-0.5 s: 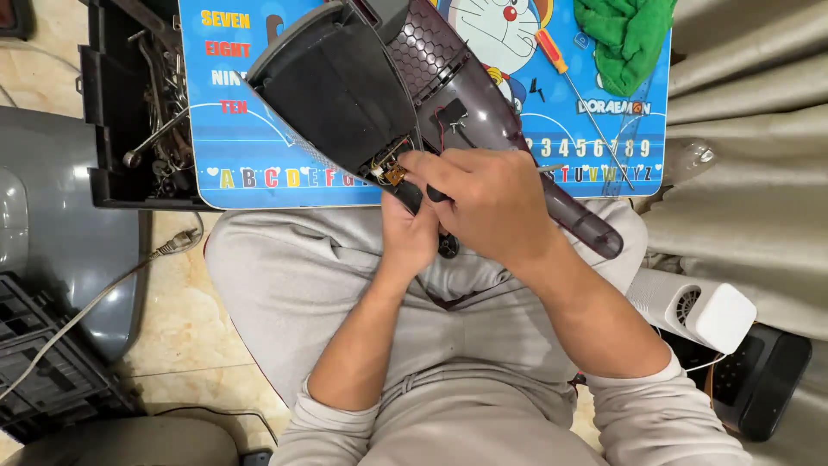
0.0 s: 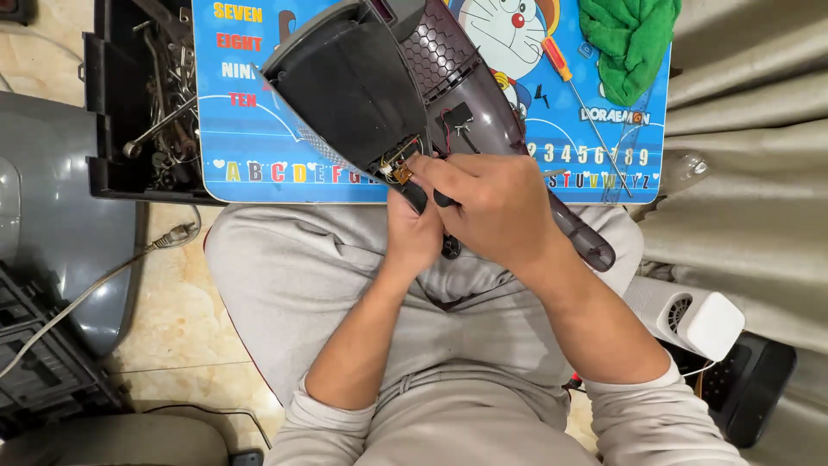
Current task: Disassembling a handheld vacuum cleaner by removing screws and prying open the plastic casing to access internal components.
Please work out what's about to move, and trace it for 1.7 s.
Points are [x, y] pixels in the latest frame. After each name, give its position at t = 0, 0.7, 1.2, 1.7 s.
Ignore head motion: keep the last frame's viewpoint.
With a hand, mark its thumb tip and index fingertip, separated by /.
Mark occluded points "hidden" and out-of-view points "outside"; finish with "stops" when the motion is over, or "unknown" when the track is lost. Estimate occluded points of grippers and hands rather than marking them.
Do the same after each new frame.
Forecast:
left hand: [443, 181]/[456, 172] [440, 187]/[431, 158] [425, 193]/[436, 170] [428, 184]/[458, 203]
right hand: [436, 157]/[416, 165] [439, 166]/[423, 179] [425, 169]/[430, 179] [424, 178]/[415, 177]

